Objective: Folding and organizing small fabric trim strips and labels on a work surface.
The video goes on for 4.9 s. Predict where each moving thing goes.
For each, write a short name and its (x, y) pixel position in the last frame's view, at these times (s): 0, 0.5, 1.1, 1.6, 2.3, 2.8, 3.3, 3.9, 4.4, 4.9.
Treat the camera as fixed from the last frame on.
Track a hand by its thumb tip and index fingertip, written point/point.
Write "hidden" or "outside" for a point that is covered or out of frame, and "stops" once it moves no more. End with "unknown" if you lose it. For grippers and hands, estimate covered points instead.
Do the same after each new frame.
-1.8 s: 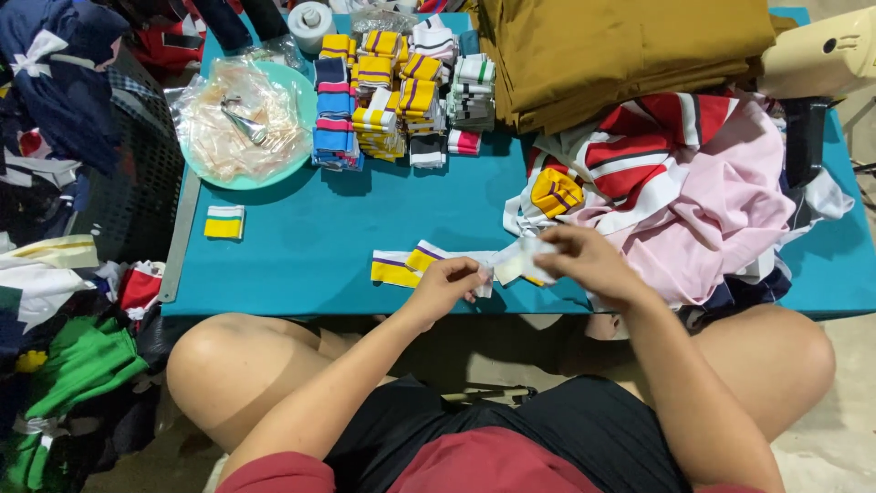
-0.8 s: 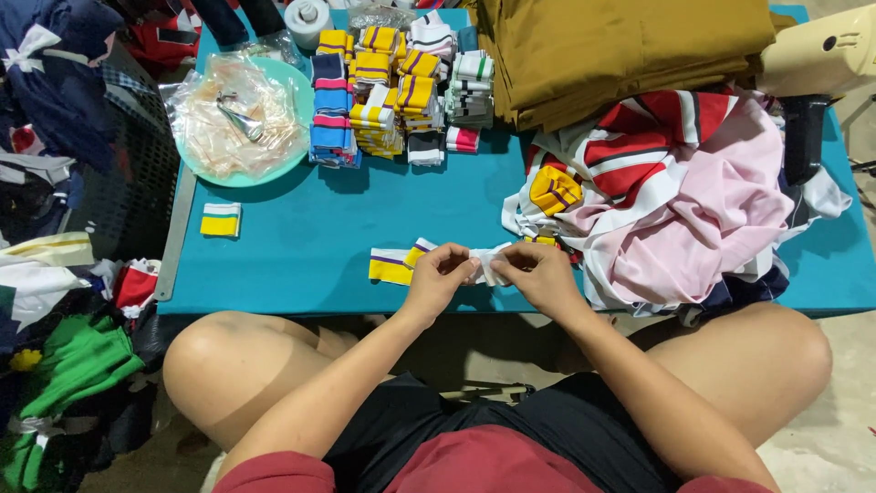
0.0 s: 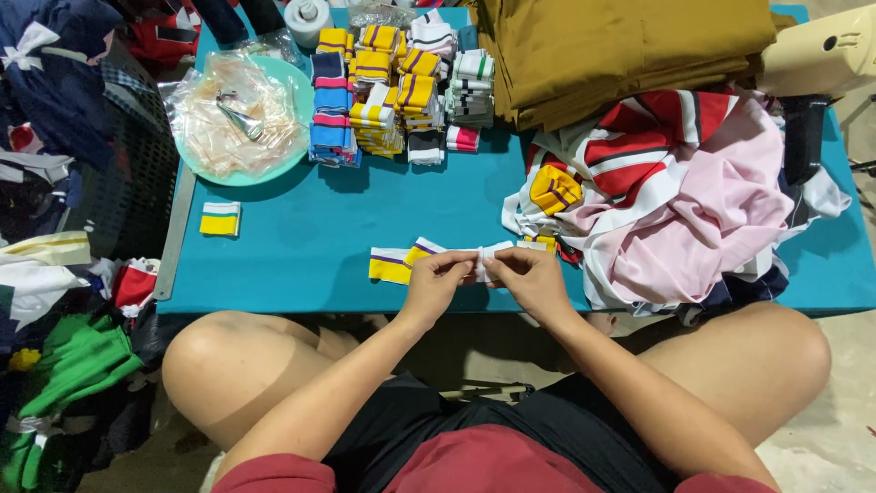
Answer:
yellow and white fabric trim strip with purple stripe: (465, 263) (463, 263) (467, 267) (482, 270) (491, 263) (570, 245) (505, 228) (493, 229) (484, 213) (468, 216)
left hand: (473, 264)/(480, 253) (483, 272)/(473, 249) (489, 275)/(480, 262) (485, 269)/(487, 270) (468, 279)/(459, 279) (429, 309)/(424, 302) (346, 269)/(372, 238) (343, 240)/(354, 244) (346, 207)/(340, 186) (337, 210)/(329, 211)
right hand: (483, 263)/(482, 259) (478, 269)/(479, 267) (491, 260)/(488, 262) (551, 239)/(544, 235) (601, 224)/(593, 220) (736, 175)/(731, 179) (697, 179)/(695, 179) (656, 191)/(649, 195) (648, 190)/(641, 198) (623, 202)/(618, 200)

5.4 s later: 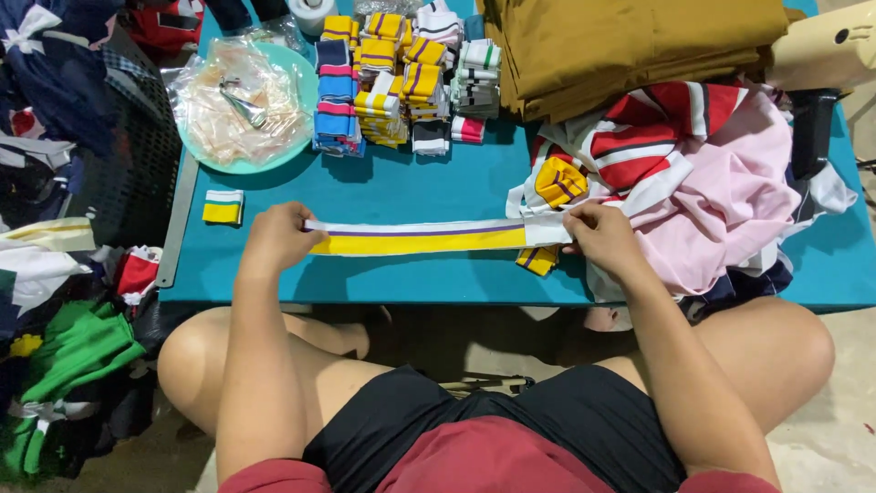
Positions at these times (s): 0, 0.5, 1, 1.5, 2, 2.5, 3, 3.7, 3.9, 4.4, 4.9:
yellow and white fabric trim strip with purple stripe: (435, 238) (436, 239) (432, 228) (439, 236) (476, 246) (491, 266) (493, 265) (485, 263) (479, 264) (493, 271) (471, 239)
left hand: (321, 235)/(315, 225) (321, 239)/(315, 231) (316, 221)/(309, 212) (327, 232)/(323, 223) (437, 237)/(435, 228) (480, 262)/(473, 253) (491, 265)/(485, 256) (496, 268)/(488, 262) (497, 272)/(488, 237) (471, 280)/(468, 285) (418, 228)/(418, 222)
right hand: (562, 221)/(559, 218) (570, 220)/(565, 202) (570, 224)/(557, 220) (559, 225)/(567, 211) (525, 242)/(529, 233) (505, 258)/(507, 249) (494, 258)/(494, 254) (488, 266)/(486, 260) (491, 270)/(487, 266) (544, 236)/(541, 233) (528, 228)/(531, 225)

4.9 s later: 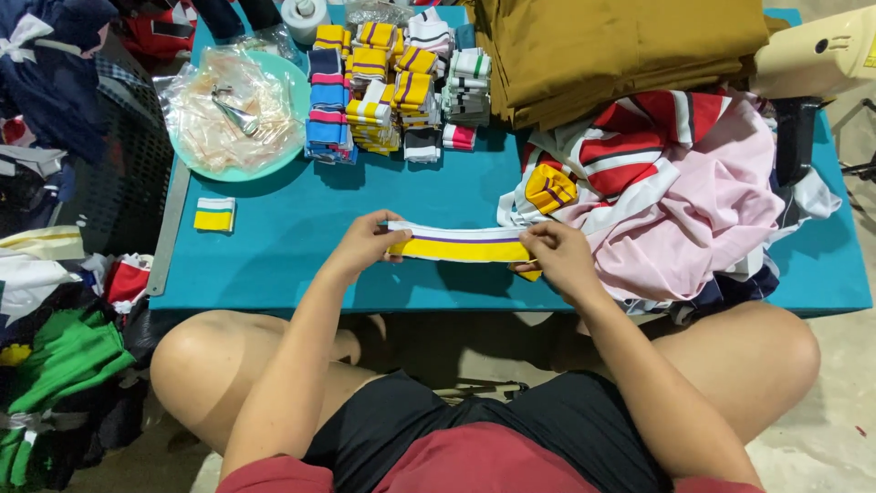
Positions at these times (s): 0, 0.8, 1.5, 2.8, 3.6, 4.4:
left hand: (408, 234)/(409, 229) (414, 244)/(419, 239) (417, 246)/(412, 248) (408, 219)/(400, 233) (413, 238)/(406, 243) (414, 226)/(411, 227)

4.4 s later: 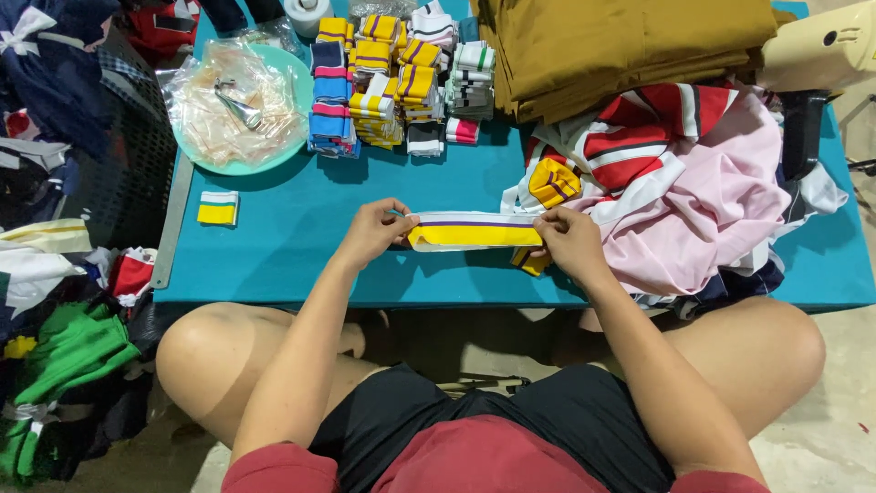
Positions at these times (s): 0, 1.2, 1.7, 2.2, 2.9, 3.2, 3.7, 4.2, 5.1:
yellow and white fabric trim strip with purple stripe: (475, 231) (480, 259) (482, 256) (483, 256) (470, 255) (470, 245) (471, 243) (473, 243) (482, 235)
left hand: (417, 218)/(415, 220) (474, 248)/(470, 230) (482, 254)/(471, 230) (469, 254)/(472, 226) (456, 254)/(456, 254) (446, 238)/(438, 222) (449, 238)/(437, 223) (456, 239)/(445, 224) (468, 236)/(452, 222)
right hand: (533, 223)/(530, 221) (482, 248)/(480, 244) (479, 262)/(482, 252) (497, 250)/(496, 248) (496, 251)/(489, 238) (497, 247)/(490, 238) (497, 244)/(500, 240) (497, 246)/(496, 241) (486, 241)/(486, 231)

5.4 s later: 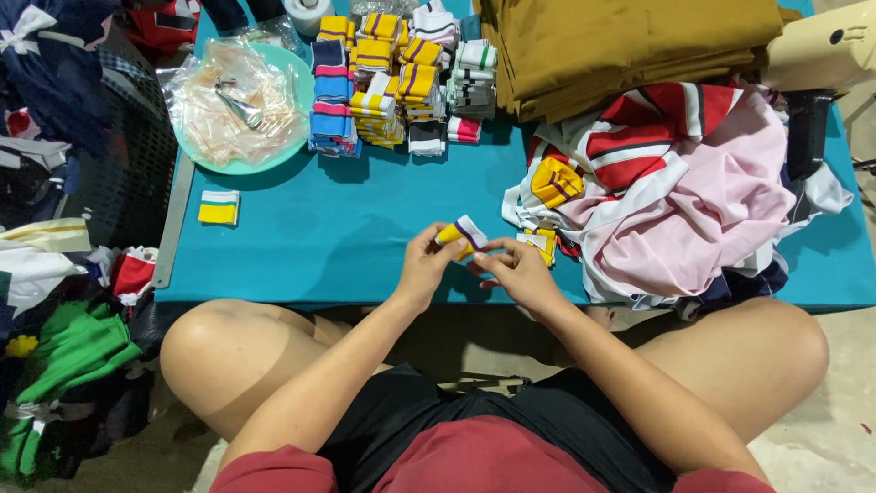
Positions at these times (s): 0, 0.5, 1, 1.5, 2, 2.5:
yellow and white fabric trim strip with purple stripe: (463, 237) (479, 250) (477, 246) (476, 240) (471, 240) (463, 229)
left hand: (466, 239)/(464, 232) (488, 259)/(483, 250) (469, 262)/(467, 259) (475, 251)/(477, 240) (465, 237)/(467, 239) (462, 229)/(459, 222)
right hand: (473, 257)/(475, 249) (485, 242)/(482, 238) (480, 241)/(477, 236) (481, 244)/(483, 235) (462, 272)/(455, 257) (459, 227)/(462, 221)

